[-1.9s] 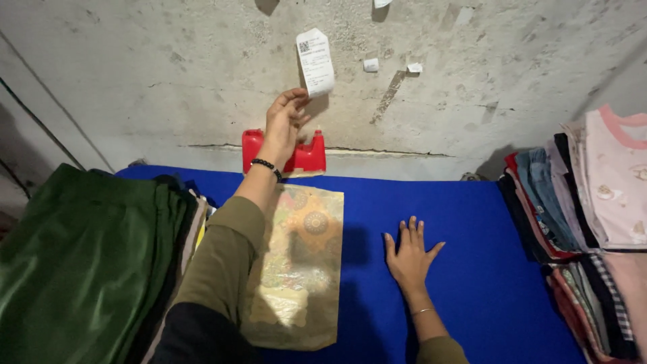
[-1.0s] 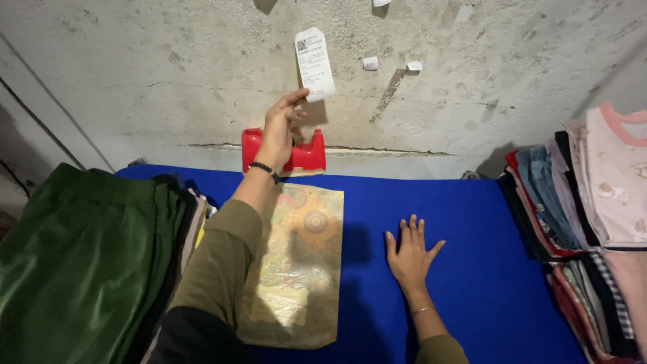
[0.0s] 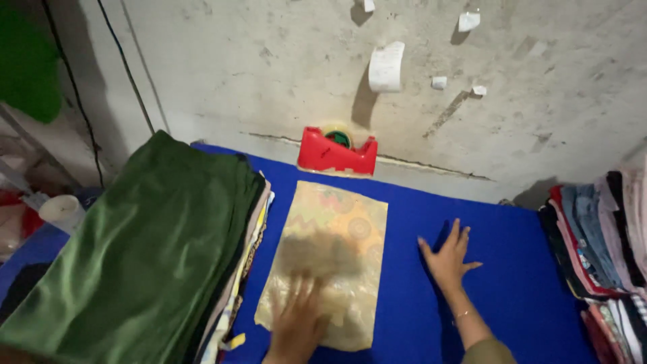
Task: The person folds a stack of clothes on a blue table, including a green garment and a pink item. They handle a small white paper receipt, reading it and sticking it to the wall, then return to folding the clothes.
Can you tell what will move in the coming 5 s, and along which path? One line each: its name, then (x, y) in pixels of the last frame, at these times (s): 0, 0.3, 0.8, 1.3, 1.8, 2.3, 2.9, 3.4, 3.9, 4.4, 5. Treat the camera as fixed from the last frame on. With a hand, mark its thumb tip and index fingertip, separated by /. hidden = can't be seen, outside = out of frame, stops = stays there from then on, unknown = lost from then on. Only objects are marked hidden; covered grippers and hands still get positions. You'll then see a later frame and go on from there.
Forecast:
small white paper receipt: (385, 68) (385, 68) (376, 77) (374, 98) (352, 135) (247, 289) outside outside outside outside outside
left hand: (331, 315)/(317, 278) (303, 341)/(297, 306) (298, 336)/(292, 305) (298, 337)/(295, 310) (295, 341)/(289, 304) (234, 329)/(170, 280) outside outside outside outside (141, 360)/(45, 326)
right hand: (419, 238)/(458, 220) (432, 67)/(423, 73) (379, 82)/(376, 73) (373, 105)/(369, 95) (353, 145)/(348, 135) (262, 323)/(250, 314) outside outside outside outside (139, 341)/(139, 335)

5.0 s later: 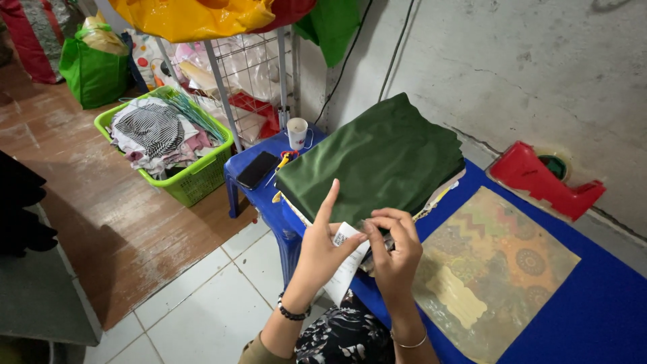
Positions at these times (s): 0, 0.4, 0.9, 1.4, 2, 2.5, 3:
small white paper receipt: (345, 263) (364, 238) (379, 240) (392, 241) (395, 246) (396, 239) (514, 191)
left hand: (364, 238)/(332, 180) (347, 241)/(333, 192) (369, 272)/(356, 211) (386, 281)/(369, 212) (389, 285)/(374, 217) (391, 279)/(375, 220) (352, 239)/(351, 208)
right hand: (372, 224)/(372, 221) (408, 205)/(408, 201) (404, 189)/(406, 186) (413, 187)/(417, 183) (415, 189)/(420, 189) (412, 185)/(409, 187) (540, 152)/(537, 151)

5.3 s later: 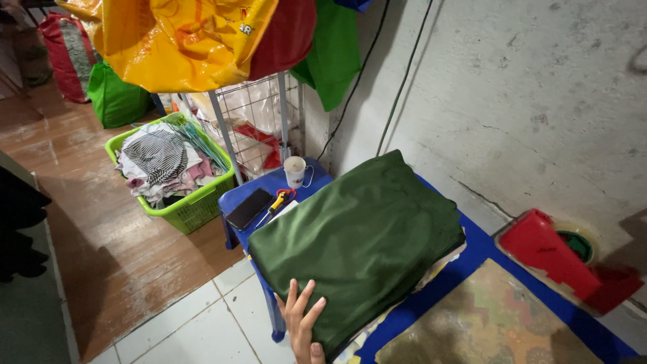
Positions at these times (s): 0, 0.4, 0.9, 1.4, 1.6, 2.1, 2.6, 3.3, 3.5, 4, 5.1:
left hand: (314, 335)/(321, 298) (318, 336)/(322, 299) (319, 335)/(327, 298) (325, 334)/(325, 296) (324, 336)/(318, 296) outside/(322, 332) outside/(328, 344) (326, 357)/(344, 325) (329, 340)/(347, 325) (327, 346)/(330, 330) outside/(328, 346)

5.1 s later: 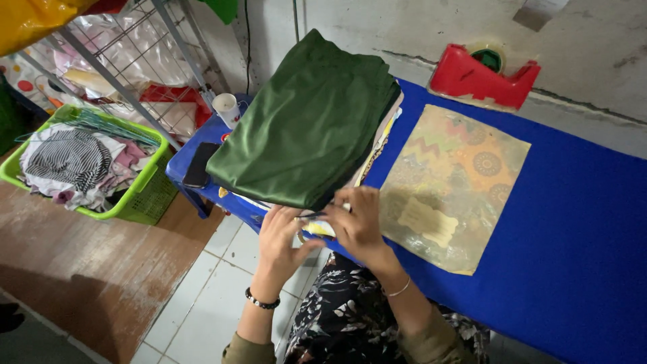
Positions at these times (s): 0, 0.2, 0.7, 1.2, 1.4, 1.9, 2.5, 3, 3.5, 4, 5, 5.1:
left hand: (321, 234)/(308, 218) (322, 236)/(320, 217) (313, 210)/(314, 203) (317, 238)/(316, 227) (307, 229)/(314, 219) (309, 225)/(307, 222) (309, 225)/(307, 221) (309, 240)/(306, 232) (308, 228)/(305, 226) (323, 240)/(318, 235) (476, 277)/(490, 256) (485, 274)/(501, 247)
right hand: (321, 217)/(323, 210) (321, 212)/(325, 204) (328, 239)/(330, 224) (330, 219)/(330, 214) (329, 221)/(334, 218) (321, 232)/(316, 226) (321, 233)/(323, 225) (318, 223)/(310, 216) (324, 234)/(328, 229) (331, 224)/(328, 224) outside outside

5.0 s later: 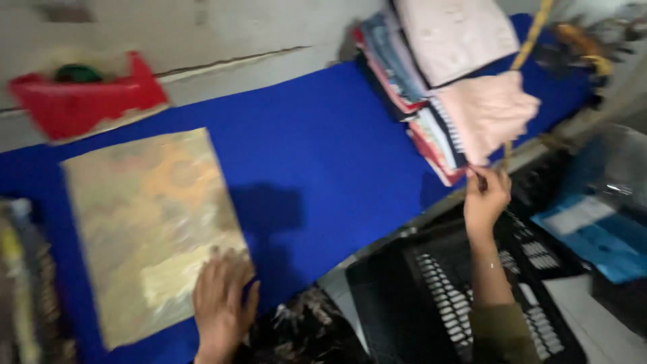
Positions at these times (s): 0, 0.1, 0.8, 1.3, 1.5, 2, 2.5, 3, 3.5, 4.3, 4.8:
left hand: (255, 283)/(245, 261) (262, 270)/(250, 241) (263, 262)/(254, 242) stops
right hand: (468, 172)/(474, 167) (468, 164)/(483, 150) (463, 147)/(480, 123) (458, 147)/(478, 117) (468, 143)/(480, 115) (462, 152)/(473, 114) (455, 158)/(473, 117) (464, 153)/(481, 111) (469, 149)/(484, 130) (468, 165)/(467, 168) (471, 161)/(469, 162)

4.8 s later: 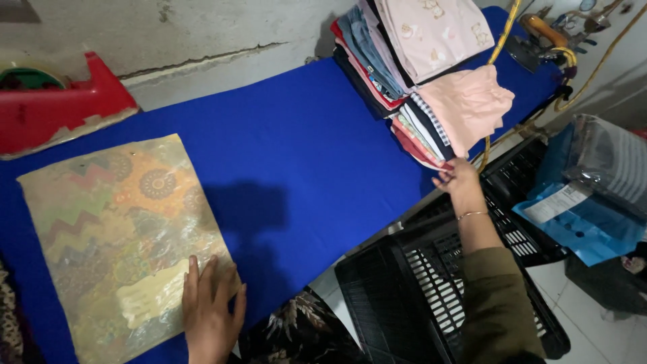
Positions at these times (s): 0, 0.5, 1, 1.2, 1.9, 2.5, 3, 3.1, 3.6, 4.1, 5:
right hand: (449, 160)/(448, 161) (459, 153)/(461, 152) (467, 152)/(460, 149) (455, 162)/(447, 159) (441, 82)/(434, 82) (441, 71)/(435, 60) (458, 61)/(451, 54) (468, 55)/(461, 50) (472, 52)/(457, 56) (480, 49)/(456, 56) (478, 47)/(455, 58)

